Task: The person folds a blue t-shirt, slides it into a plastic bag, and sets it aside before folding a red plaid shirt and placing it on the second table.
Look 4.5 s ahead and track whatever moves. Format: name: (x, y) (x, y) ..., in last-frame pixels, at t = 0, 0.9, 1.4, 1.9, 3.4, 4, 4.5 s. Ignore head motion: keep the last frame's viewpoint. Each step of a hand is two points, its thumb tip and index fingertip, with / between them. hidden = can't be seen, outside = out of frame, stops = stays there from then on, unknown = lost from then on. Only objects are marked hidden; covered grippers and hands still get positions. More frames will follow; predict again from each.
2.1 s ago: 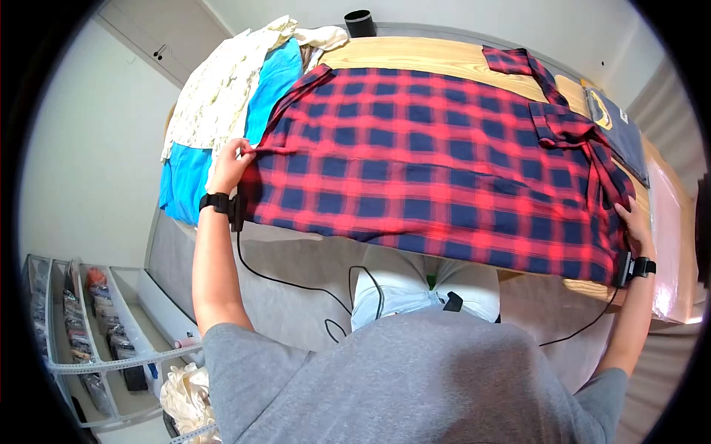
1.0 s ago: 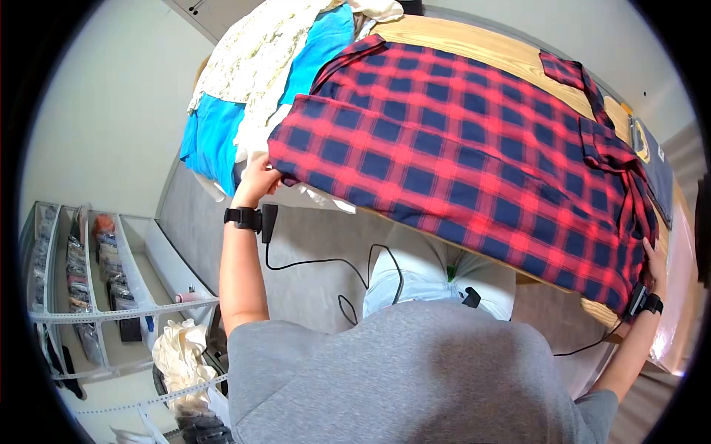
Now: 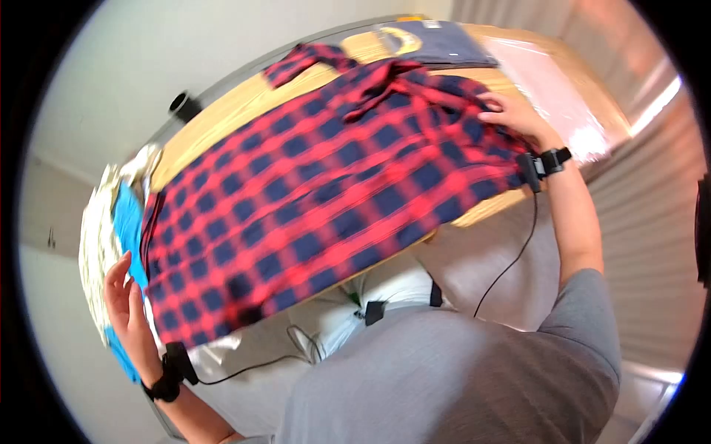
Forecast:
red plaid shirt: (328, 200) (385, 146) (411, 138) (380, 157) (303, 200) (332, 181) (381, 166)
left hand: (134, 282)/(124, 257) (363, 69)/(361, 60) (311, 24)/(307, 24) (286, 125)/(287, 99) (159, 287)/(154, 272) (148, 255)/(145, 250) (287, 77)/(292, 61)
right hand: (483, 112)/(479, 97) (539, 146)/(532, 147) (539, 143)/(537, 145) (532, 149)/(542, 150) (423, 158)/(412, 146) (463, 110)/(454, 92) (540, 141)/(538, 137)

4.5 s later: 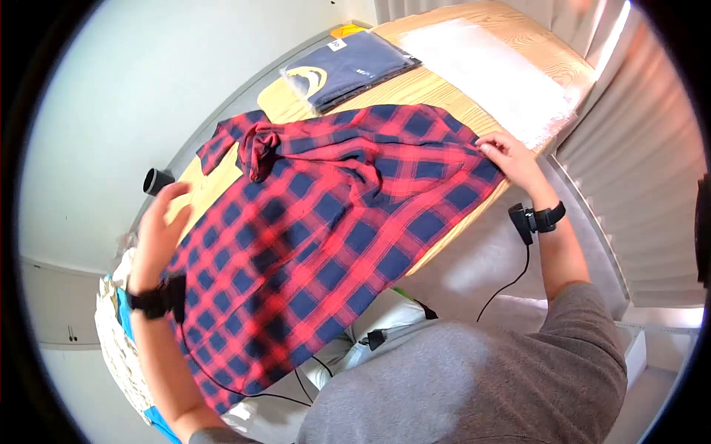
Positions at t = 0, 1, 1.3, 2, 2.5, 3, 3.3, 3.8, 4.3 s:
red plaid shirt: (311, 239) (324, 229) (317, 241) (300, 246) (307, 255) (311, 260) (306, 257) (306, 260) (317, 242)
left hand: (185, 208)/(184, 186) (182, 231)/(187, 206) (218, 314)/(217, 297) (225, 286)/(207, 277) (231, 349)/(229, 342) (215, 366)/(201, 349) (237, 357)/(226, 344) (232, 356)/(214, 341) (264, 338)/(239, 317)
right hand: (481, 148)/(479, 142) (484, 161)/(490, 155) (483, 161)/(487, 154) (483, 159)/(486, 153) (492, 160)/(490, 156) (492, 162)/(492, 159) (493, 161)/(495, 161) (492, 159)/(487, 154) (455, 181)/(460, 150)

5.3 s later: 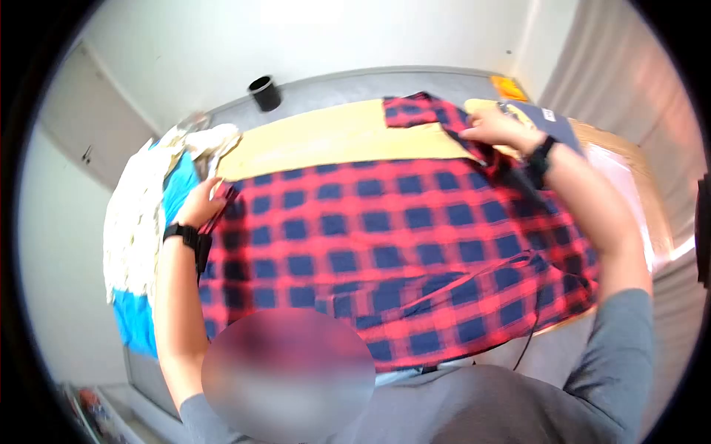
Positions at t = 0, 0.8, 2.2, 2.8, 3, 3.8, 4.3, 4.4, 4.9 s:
red plaid shirt: (394, 250) (422, 238) (389, 318) (479, 307) (504, 308) (504, 281) (534, 283) stops
left hand: (222, 198)/(218, 175) (215, 182)/(217, 176) (175, 276)/(174, 258) (229, 200)/(220, 184) (406, 227)/(397, 193) (540, 218)/(539, 204) (561, 258)/(578, 241) (554, 289)/(580, 275) (536, 336)/(559, 333)
right hand: (464, 135)/(473, 126) (553, 68)/(547, 62) (615, 246)/(610, 246) (600, 284)/(604, 270) (554, 340)/(546, 324) (569, 206)/(567, 196) (589, 195)/(584, 186) (587, 195)/(586, 189) (583, 202)/(584, 196)

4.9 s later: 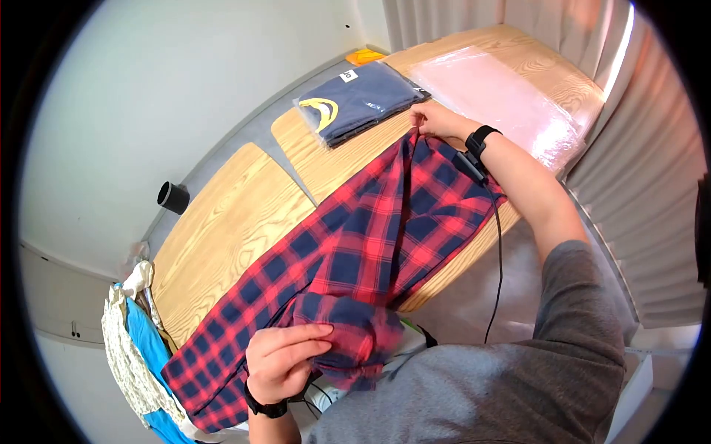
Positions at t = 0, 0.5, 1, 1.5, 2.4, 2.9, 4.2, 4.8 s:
red plaid shirt: (339, 272) (336, 283) (316, 294) (305, 309) (303, 305) (325, 285) (324, 282) (326, 279)
left hand: (308, 344)/(327, 336) (220, 397)/(223, 376) (274, 355)/(247, 320) (200, 355)/(192, 344) (184, 387)/(182, 379) (223, 336)/(215, 324) stops
right hand: (417, 132)/(413, 125) (423, 139)/(420, 138) (421, 135)/(419, 135) (421, 137)/(414, 135) (411, 124)/(413, 131) (408, 125)/(408, 135) (446, 140)/(449, 130) (436, 149)/(427, 140)

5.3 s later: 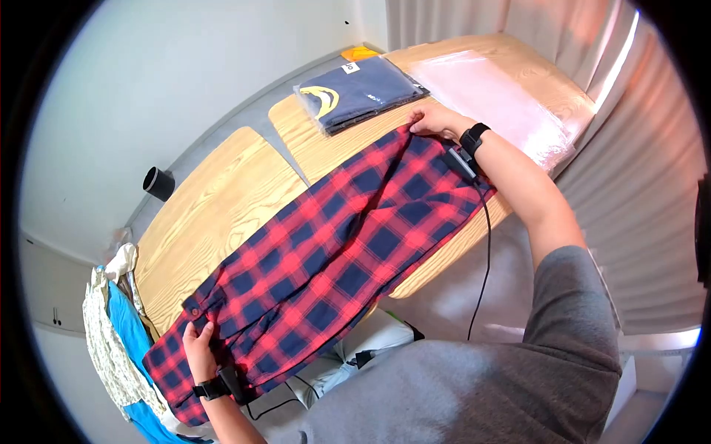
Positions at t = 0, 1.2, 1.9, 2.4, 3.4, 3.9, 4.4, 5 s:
red plaid shirt: (320, 261) (320, 262) (296, 286) (258, 322) (222, 352) (230, 345) (229, 353) (225, 355)
left hand: (209, 322)/(201, 309) (187, 324)/(188, 310) (203, 317)/(193, 307) (212, 349)/(196, 327) (187, 391)/(173, 381) (165, 386)/(169, 382) (140, 384)/(143, 379) (134, 377)/(135, 371)
right hand: (411, 129)/(405, 121) (414, 122)/(416, 125) (409, 118)/(414, 122) (325, 271)/(311, 236) unknown

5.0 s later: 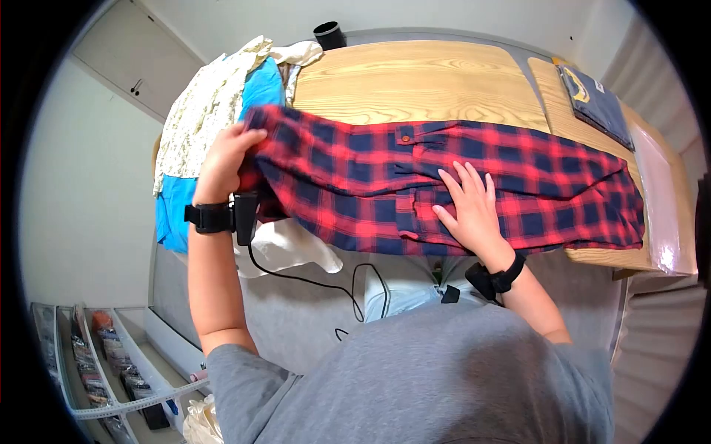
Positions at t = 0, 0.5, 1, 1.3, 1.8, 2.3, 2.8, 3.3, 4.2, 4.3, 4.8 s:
red plaid shirt: (433, 186) (503, 190) (498, 190) (502, 189) (505, 191) (496, 189) (497, 188) (501, 189) (507, 186) stops
left hand: (267, 129)/(273, 126) (352, 86)/(347, 46) (430, 245)/(436, 201) (446, 243)/(460, 234) (456, 245)/(469, 230) (361, 194)/(360, 177) (392, 208)/(386, 172) (394, 209)/(385, 172) (380, 169)/(381, 168) (391, 165)/(396, 168) (379, 174)/(383, 171)
right hand: (440, 204)/(446, 169) (513, 163)/(492, 161) (495, 142)/(494, 141) (502, 127)/(503, 122) (494, 121)/(500, 107) (463, 179)/(472, 170) (486, 188)/(497, 192) (377, 152)/(373, 126) (458, 215)/(465, 181) (458, 216)/(467, 182) (485, 163)/(486, 166)

